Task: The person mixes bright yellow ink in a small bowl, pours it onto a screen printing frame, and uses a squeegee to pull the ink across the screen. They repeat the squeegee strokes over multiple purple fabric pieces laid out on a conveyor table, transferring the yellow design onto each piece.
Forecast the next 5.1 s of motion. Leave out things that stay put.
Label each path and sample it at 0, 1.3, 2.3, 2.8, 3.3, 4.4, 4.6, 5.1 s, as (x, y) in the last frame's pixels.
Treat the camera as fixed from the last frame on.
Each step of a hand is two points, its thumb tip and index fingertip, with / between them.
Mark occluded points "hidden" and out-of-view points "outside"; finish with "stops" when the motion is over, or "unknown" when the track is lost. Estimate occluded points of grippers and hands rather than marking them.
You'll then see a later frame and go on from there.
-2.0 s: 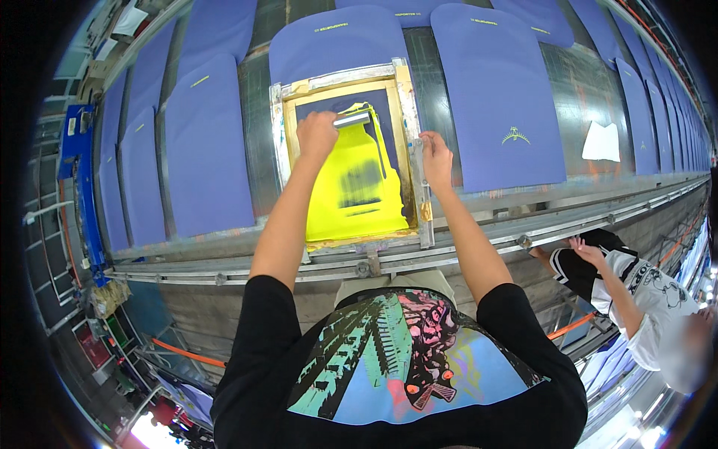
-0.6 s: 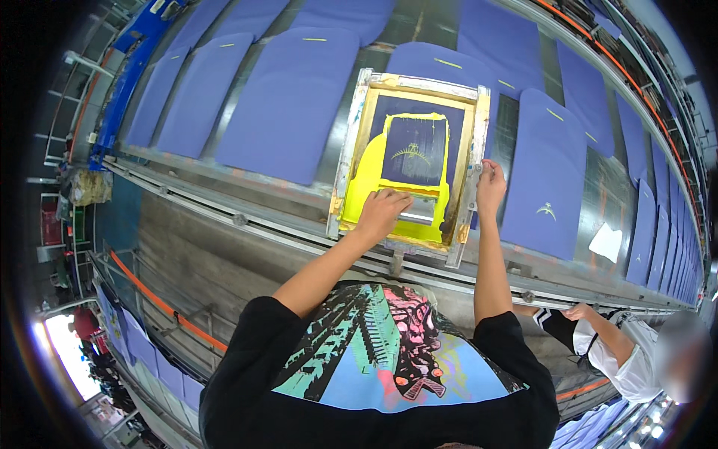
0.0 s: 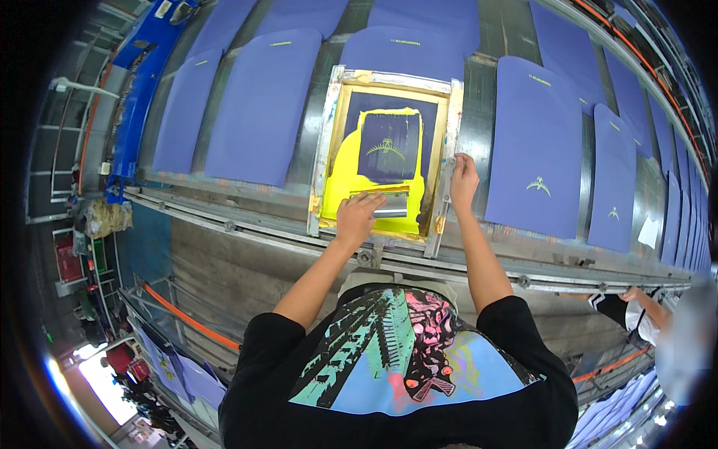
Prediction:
metal-handled squeegee: (380, 203) (389, 112) (379, 200) (374, 203) (384, 147) (384, 169) (379, 191) (380, 202)
left hand: (369, 218)/(383, 199) (373, 116)/(386, 111) (369, 207)/(382, 194) (362, 220)/(375, 201) (371, 155)/(384, 145) (369, 167)/(383, 165) (368, 196)/(384, 188) (368, 212)/(383, 198)

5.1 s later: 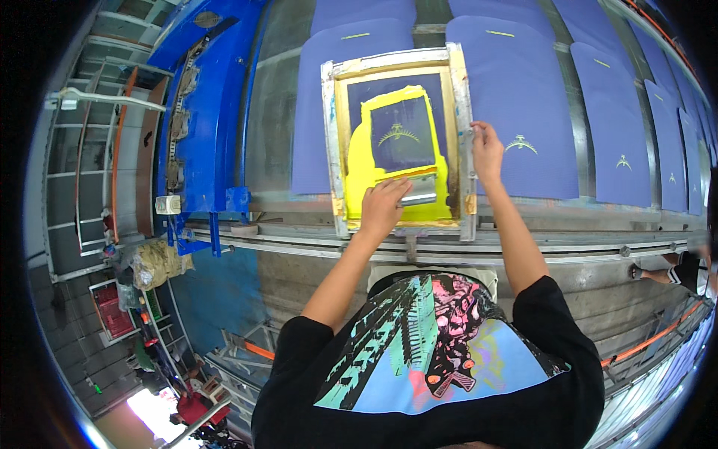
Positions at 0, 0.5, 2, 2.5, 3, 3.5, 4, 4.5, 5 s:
screen printing frame: (398, 144) (408, 136) (404, 143) (405, 144) (401, 138) (389, 134) (299, 177) (263, 180) (287, 289)
metal-handled squeegee: (407, 189) (393, 193) (404, 144) (401, 111) (404, 198) (336, 179) (232, 252) (263, 296) (352, 398)
left hand: (397, 202)/(410, 183) (381, 212)/(394, 189) (391, 144)/(405, 138) (387, 127)/(401, 116) (392, 208)/(402, 189) (324, 170)/(337, 176) (205, 264)/(241, 248) (244, 315)/(265, 303) (328, 422)/(334, 403)
right hand: (476, 126)/(473, 124) (473, 127)/(472, 126) (478, 128)/(477, 127) (476, 125)/(475, 125) (479, 123)/(477, 122) (491, 103)/(488, 98) (506, 40)/(488, 29) (368, 59)/(359, 57) (293, 141)/(288, 141)

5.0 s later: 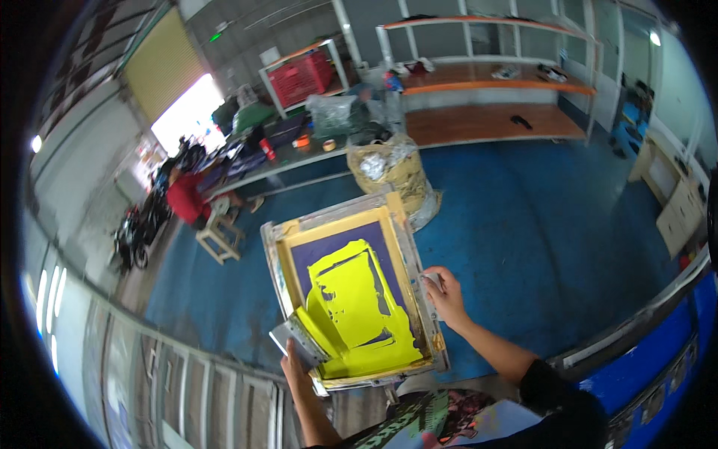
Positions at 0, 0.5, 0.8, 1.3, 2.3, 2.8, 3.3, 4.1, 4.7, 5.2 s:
screen printing frame: (353, 294) (403, 274) (399, 282) (398, 283) (421, 310) (415, 320) (428, 336) (431, 356) (382, 340) (311, 372)
metal-handled squeegee: (304, 339) (334, 264) (350, 246) (361, 238) (438, 243) (456, 248) (497, 282) (513, 314) (465, 362) (342, 431)
left hand: (286, 331)/(296, 330) (319, 278)/(325, 281) (340, 235)/(347, 236) (355, 227)/(366, 232) (432, 223)/(452, 233) (453, 234)/(474, 246) (502, 261)/(515, 279) (519, 296)/(529, 319) (473, 353)/(476, 376) (326, 427)/(334, 440)
right hand: (426, 270)/(425, 266) (467, 346)/(470, 344) (433, 369)/(437, 368) (395, 374)/(405, 374) (362, 370)/(371, 369) (345, 362)/(354, 363) (355, 350)/(362, 353) (362, 345)/(366, 351) (346, 302)/(343, 308) (309, 317)/(303, 318)

